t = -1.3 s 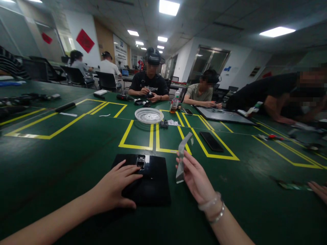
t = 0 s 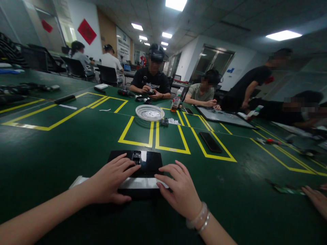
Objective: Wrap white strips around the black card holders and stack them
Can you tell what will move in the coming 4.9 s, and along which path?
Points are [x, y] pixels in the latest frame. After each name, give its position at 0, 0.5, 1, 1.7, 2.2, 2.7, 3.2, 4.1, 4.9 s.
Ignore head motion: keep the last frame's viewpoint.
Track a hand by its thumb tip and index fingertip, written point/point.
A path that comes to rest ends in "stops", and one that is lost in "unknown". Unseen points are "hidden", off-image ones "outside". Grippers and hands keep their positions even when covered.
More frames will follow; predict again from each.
black rectangular holder with metal socket: [134, 174] [78, 132] [33, 138] [39, 139] [39, 138] [53, 137] [139, 179] [136, 174] [136, 173]
white flat ribbon strip: [125, 183] [79, 138] [40, 145] [130, 178] [161, 141] [186, 155] [186, 153] [125, 184] [121, 184]
left hand: [129, 196]/[141, 166] [90, 139]/[80, 130] [67, 136]/[50, 132] [120, 178]/[134, 168] [79, 138]/[63, 131] [76, 137]/[61, 129] [129, 198]/[143, 170] [132, 202]/[139, 188] [132, 198]/[142, 167]
right hand: [160, 183]/[155, 177] [161, 182]/[161, 185] [159, 184]/[164, 191] [156, 191]/[161, 189] [182, 157]/[182, 157] [184, 157]/[181, 156] [185, 157]/[186, 154] [160, 188]/[148, 185] [155, 189]/[148, 181]

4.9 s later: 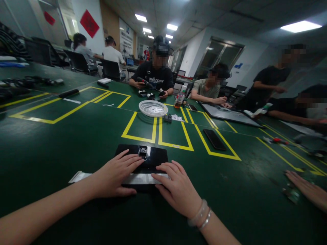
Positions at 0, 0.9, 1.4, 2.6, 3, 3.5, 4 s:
black rectangular holder with metal socket: [141, 168] [56, 128] hidden [48, 130] [74, 130] [144, 172] [141, 170]
white flat ribbon strip: [125, 178] [60, 134] hidden [165, 138] [186, 142] [185, 142] [130, 173]
left hand: [135, 192]/[146, 162] [78, 130]/[65, 125] unknown
right hand: [159, 184]/[151, 176] [159, 186]/[152, 182] [159, 187]/[151, 182] [181, 157]/[180, 153] [188, 154]/[187, 153] [187, 154]/[186, 150] [163, 181]/[156, 178]

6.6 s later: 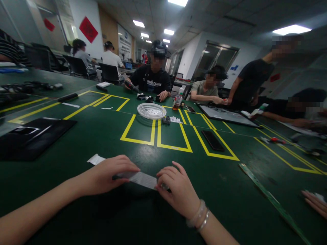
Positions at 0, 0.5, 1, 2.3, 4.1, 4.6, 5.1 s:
black rectangular holder with metal socket: [35, 137] [35, 137] [42, 136] [140, 174] hidden [45, 135] [45, 135]
white flat ribbon strip: [130, 176] [155, 141] [168, 138] [129, 181] hidden [53, 143] [129, 177]
left hand: [125, 177]/[139, 170] [99, 139]/[96, 127] [72, 136]/[61, 132] [132, 192]/[141, 187] unknown
right hand: [157, 188]/[159, 186] [176, 161]/[176, 155] [181, 156]/[180, 151] [163, 194]/[156, 183] [162, 186]/[159, 188] [161, 187]/[159, 188] [156, 192]/[156, 189]

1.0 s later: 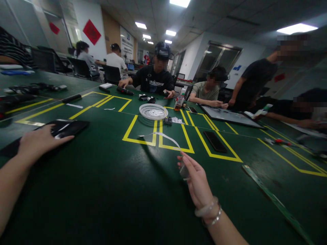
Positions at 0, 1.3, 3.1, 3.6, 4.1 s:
black rectangular holder with metal socket: [49, 136] [142, 174] hidden [51, 135] [51, 135]
white flat ribbon strip: [170, 139] [131, 181] hidden [58, 143] [131, 177]
left hand: [76, 136]/[66, 132] [134, 192]/[143, 187] unknown
right hand: [183, 156]/[182, 152] [165, 194]/[158, 183] [164, 186]/[161, 188] [164, 188]/[161, 189] [158, 192]/[158, 189]

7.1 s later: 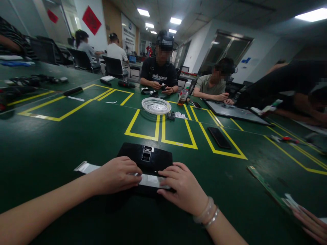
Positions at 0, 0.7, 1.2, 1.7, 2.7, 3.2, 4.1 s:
black rectangular holder with metal socket: [144, 168] [144, 168] [102, 128] [54, 126] [54, 129] [87, 143] [143, 167]
white flat ribbon strip: [128, 176] [128, 177] [95, 138] [57, 132] [141, 164] [158, 140] [183, 122]
left hand: [136, 181]/[142, 180] [138, 194]/[151, 162] [108, 141]/[107, 123] [76, 128]/[60, 122] [121, 158]/[127, 140] unknown
right hand: [158, 191]/[158, 185] [158, 186]/[153, 173] [161, 184]/[156, 173] [161, 183]/[156, 176] [162, 181]/[162, 175] [179, 158]/[177, 151] [181, 163]/[181, 150]

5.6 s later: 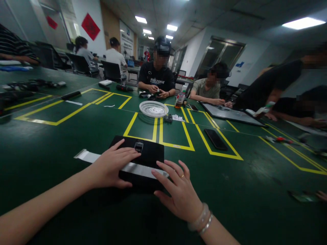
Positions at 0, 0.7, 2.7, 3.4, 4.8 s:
black rectangular holder with metal socket: [135, 162] [45, 131] [61, 131] [142, 172] [134, 165]
white flat ribbon strip: [125, 167] [45, 136] [177, 139] [184, 141] [124, 170]
left hand: [130, 181]/[141, 155] [67, 134]/[55, 130] [80, 135]/[75, 131] [135, 197]/[147, 164] [131, 186]/[141, 160]
right hand: [157, 189]/[151, 171] [157, 189]/[149, 177] [184, 154]/[181, 151] [182, 157]/[182, 146] [160, 180]/[154, 165]

